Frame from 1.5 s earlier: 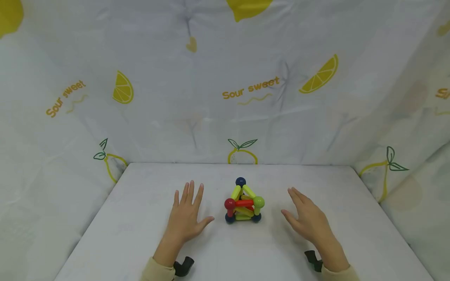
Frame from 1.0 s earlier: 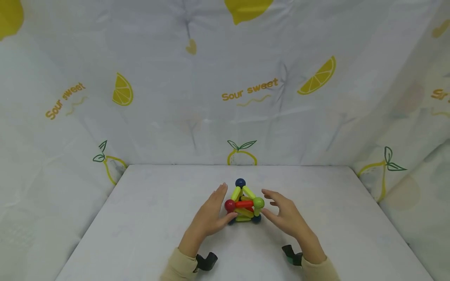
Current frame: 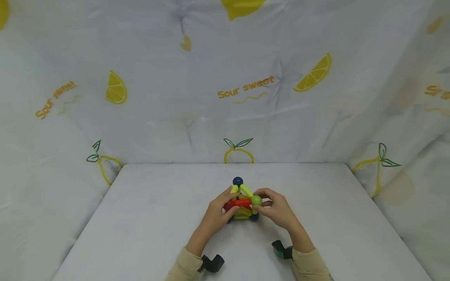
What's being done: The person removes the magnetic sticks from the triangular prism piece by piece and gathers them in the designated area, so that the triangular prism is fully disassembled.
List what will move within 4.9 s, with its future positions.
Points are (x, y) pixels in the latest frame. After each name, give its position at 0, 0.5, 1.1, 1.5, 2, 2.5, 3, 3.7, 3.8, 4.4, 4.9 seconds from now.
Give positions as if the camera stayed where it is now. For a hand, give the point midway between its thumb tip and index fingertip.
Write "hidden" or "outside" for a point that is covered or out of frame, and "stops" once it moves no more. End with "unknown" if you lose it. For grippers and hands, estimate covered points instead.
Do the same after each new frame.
green magnetic ball: (257, 201) (256, 201) (257, 201) (257, 201) (258, 201) (257, 202) (257, 202) (258, 202) (259, 202) (259, 202) (270, 199)
right hand: (258, 202) (258, 203) (259, 202) (259, 202) (260, 203) (260, 202) (261, 202) (261, 204) (262, 204) (263, 203) (272, 199)

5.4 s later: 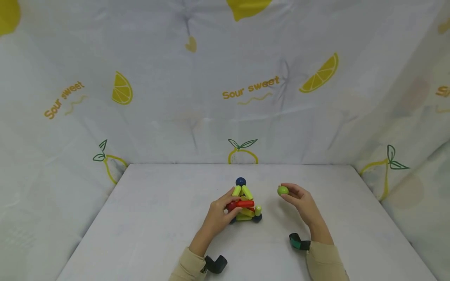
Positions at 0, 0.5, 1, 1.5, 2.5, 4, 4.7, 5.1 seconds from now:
short red magnetic stick: (245, 203) (245, 203) (245, 203) (245, 203) (246, 203) (258, 194) (291, 189) (296, 189)
right hand: (287, 191) (285, 185) (283, 184) (286, 184) (260, 204) (268, 197) (301, 189) (306, 189)

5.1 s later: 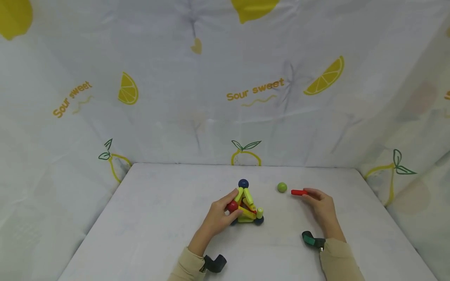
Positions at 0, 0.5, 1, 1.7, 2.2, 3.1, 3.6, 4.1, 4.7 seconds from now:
short lime magnetic stick: (248, 196) (248, 196) (248, 196) (248, 196) (248, 196) (252, 194) (256, 193) (275, 193) (299, 195)
right hand: (310, 192) (309, 193) (311, 192) (294, 186) (260, 197) (258, 196) (262, 195) (283, 194) (306, 196)

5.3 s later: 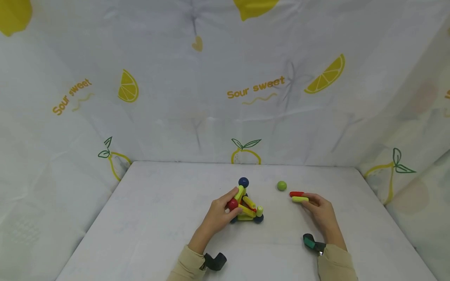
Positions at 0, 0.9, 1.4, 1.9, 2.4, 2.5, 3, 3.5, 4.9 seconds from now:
short lime magnetic stick: (259, 211) (259, 211) (259, 211) (259, 211) (260, 210) (260, 211) (260, 210) (264, 209) (300, 203)
right hand: (309, 198) (311, 199) (313, 192) (286, 194) (265, 209) (264, 210) (264, 211) (271, 207) (310, 202)

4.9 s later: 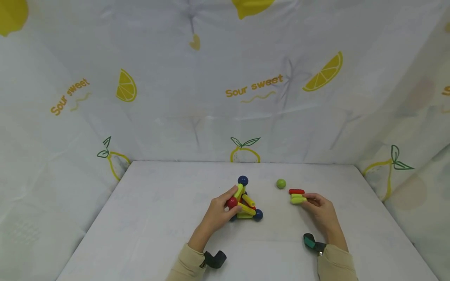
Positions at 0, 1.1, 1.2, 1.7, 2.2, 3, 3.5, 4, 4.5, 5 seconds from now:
long yellow magnetic stick: (249, 201) (249, 201) (249, 201) (249, 201) (248, 201) (258, 197) (271, 192) (304, 189) (326, 191) (326, 191)
blue magnetic ball: (243, 180) (243, 180) (243, 180) (243, 180) (243, 180) (243, 180) (242, 180) (244, 183) (250, 190) (251, 190)
left hand: (246, 197) (246, 198) (246, 198) (245, 198) (245, 198) (245, 198) (244, 199) (239, 198) (238, 200) (235, 197)
right hand: (309, 200) (299, 193) (290, 193) (258, 202) (254, 203) (268, 197) (284, 194) (318, 191) (339, 191) (341, 191)

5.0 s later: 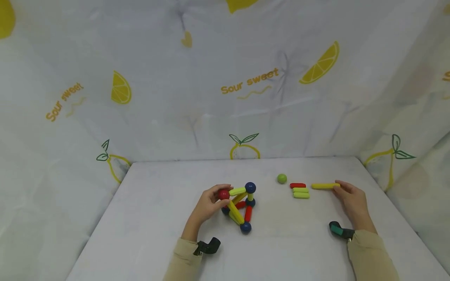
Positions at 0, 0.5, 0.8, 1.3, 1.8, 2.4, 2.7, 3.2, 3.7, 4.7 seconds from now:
blue magnetic ball: (250, 187) (250, 188) (249, 189) (250, 189) (250, 189) (251, 189) (252, 189) (252, 188) (252, 188) (264, 185)
right hand: (342, 184) (343, 185) (344, 184) (321, 176) (271, 181) (254, 189) (254, 189) (255, 190) (255, 188) (269, 184)

